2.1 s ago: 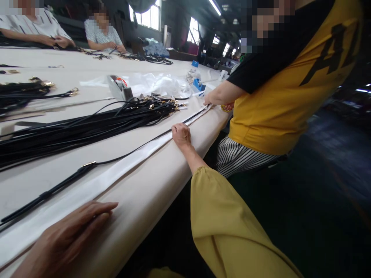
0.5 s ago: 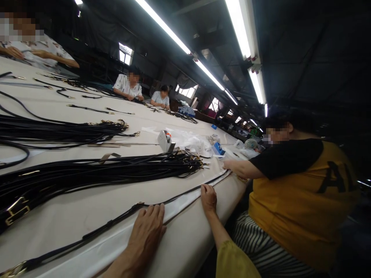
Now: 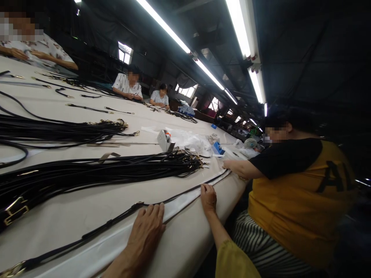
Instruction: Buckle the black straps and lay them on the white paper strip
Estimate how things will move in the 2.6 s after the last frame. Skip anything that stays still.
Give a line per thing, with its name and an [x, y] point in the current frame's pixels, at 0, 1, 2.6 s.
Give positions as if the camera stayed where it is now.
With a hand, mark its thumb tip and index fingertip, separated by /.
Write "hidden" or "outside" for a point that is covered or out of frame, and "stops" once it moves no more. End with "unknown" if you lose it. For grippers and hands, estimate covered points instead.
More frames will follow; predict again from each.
right hand: [203, 184]/[201, 186] [211, 188]/[210, 190] [181, 207]/[177, 212]

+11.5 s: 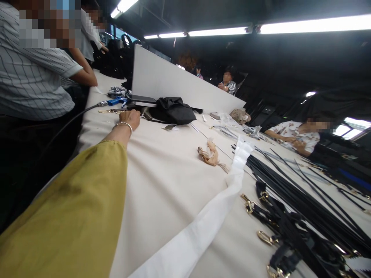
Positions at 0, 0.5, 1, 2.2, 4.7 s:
thin translucent paper strip: [139, 118] [133, 133] [124, 129] hidden hidden
left hand: [139, 120]/[137, 118] [115, 153]/[120, 160] [121, 153]/[125, 159] unknown

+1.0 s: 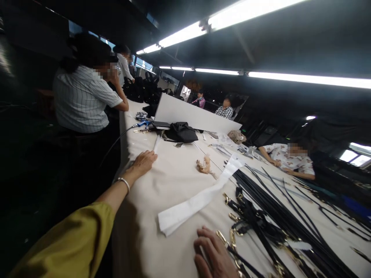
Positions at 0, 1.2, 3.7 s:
thin translucent paper strip: [156, 146] hidden outside

